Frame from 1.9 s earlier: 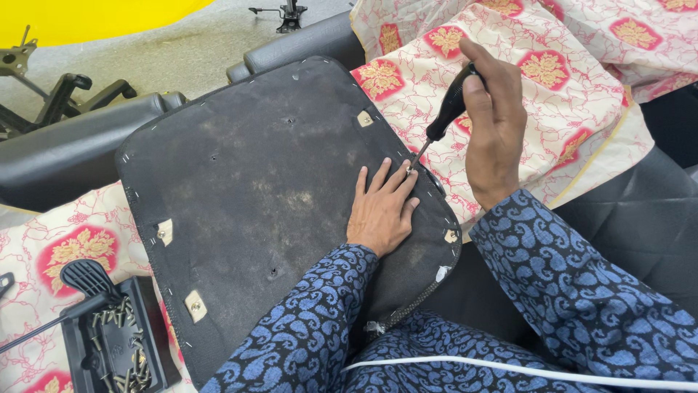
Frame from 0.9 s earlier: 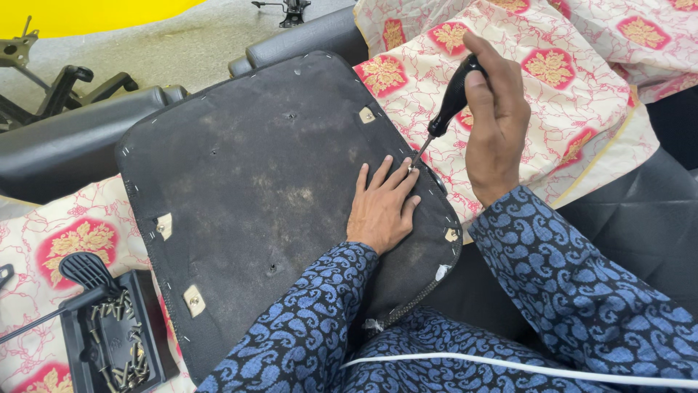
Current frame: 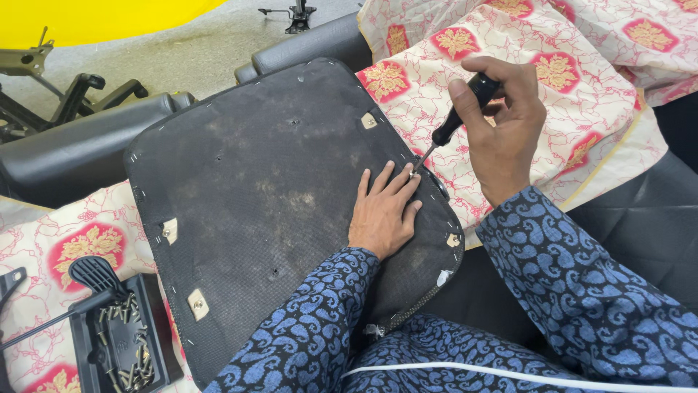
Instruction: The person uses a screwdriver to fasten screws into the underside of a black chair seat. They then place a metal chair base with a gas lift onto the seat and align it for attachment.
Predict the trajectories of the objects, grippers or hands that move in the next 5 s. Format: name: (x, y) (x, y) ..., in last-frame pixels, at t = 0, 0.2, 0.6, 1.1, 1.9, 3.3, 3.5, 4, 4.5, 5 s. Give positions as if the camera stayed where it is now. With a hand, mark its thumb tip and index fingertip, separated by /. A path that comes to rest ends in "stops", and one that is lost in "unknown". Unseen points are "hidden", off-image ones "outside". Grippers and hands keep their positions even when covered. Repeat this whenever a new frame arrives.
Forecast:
right hand: (457, 83)/(468, 62) (475, 87)/(478, 53) (464, 87)/(475, 56) (449, 84)/(460, 66) (476, 92)/(486, 46) (457, 84)/(467, 57) (481, 87)/(491, 41) (479, 85)/(475, 46) (466, 77)/(465, 57) (454, 76)/(467, 62)

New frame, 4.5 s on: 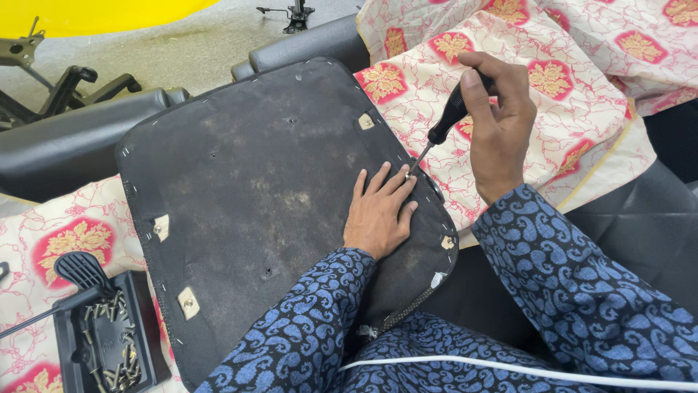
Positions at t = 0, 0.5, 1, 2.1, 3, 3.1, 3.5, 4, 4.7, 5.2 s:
right hand: (466, 78)/(466, 58) (455, 77)/(468, 62) (456, 86)/(470, 59) (456, 84)/(464, 54) (482, 70)/(470, 59) (494, 76)/(478, 50) (462, 81)/(471, 63) (459, 90)/(469, 58) (458, 80)/(466, 63) (460, 79)/(469, 51)

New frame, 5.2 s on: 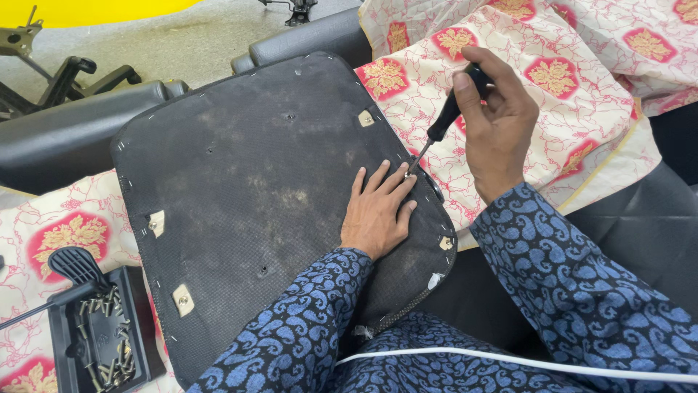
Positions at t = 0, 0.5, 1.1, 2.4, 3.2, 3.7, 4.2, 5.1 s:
black-handled screwdriver: (447, 115) (451, 115) (452, 113) (445, 116) (458, 120) (457, 126) (454, 123) (450, 113)
right hand: (458, 78)/(467, 49) (478, 76)/(478, 43) (487, 73)/(489, 38) (457, 80)/(466, 54) (486, 82)/(487, 58) (469, 87)/(478, 70) (463, 85)/(474, 66) (477, 86)/(477, 49)

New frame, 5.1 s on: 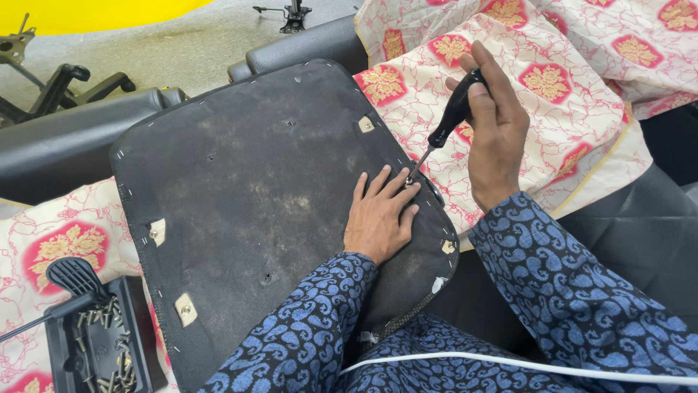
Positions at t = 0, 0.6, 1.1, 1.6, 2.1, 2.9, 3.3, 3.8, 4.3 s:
black-handled screwdriver: (449, 119) (452, 120) (449, 120) (457, 124) (451, 123) (451, 120) (452, 127) (458, 132) (452, 130)
right hand: (476, 92)/(476, 56) (479, 92)/(479, 58) (477, 97)/(483, 52) (490, 88)/(484, 61) (477, 80)/(468, 63) (479, 89)/(480, 52) (479, 83)/(470, 69) (475, 86)/(478, 73) (458, 91)/(469, 72)

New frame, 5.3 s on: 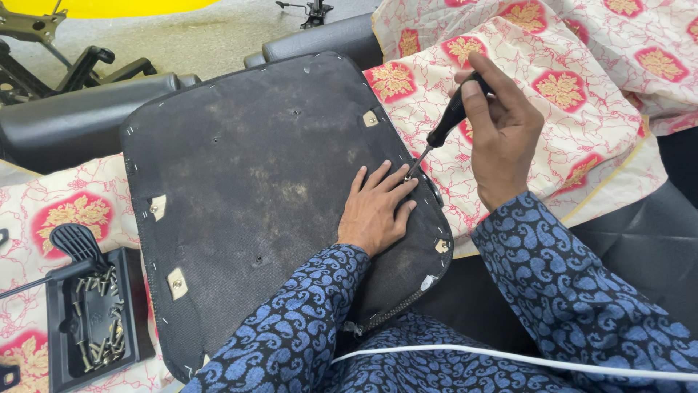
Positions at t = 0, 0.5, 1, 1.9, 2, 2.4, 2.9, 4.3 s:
right hand: (469, 89)/(472, 61) (480, 93)/(496, 52) (489, 88)/(501, 45) (483, 81)/(483, 65) (492, 88)/(484, 61) (474, 81)/(479, 69) (463, 86)/(474, 64) (486, 81)/(478, 57)

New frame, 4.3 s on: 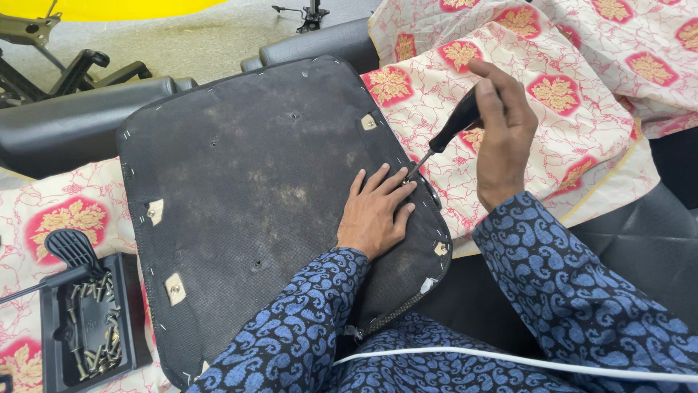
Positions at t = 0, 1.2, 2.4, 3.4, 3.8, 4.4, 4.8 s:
black-handled screwdriver: (452, 127) (456, 130) (455, 123) (446, 118) (432, 115) (449, 129) (442, 136)
left hand: (410, 208)/(413, 184) (410, 209)/(413, 186) (410, 206)/(414, 183) (410, 231)/(418, 187) unknown
right hand: (482, 87)/(474, 63) (486, 95)/(484, 75) (488, 98)/(489, 65) (468, 75)/(468, 56) (435, 83)/(448, 65) (462, 95)/(477, 77) (456, 119)/(468, 88)

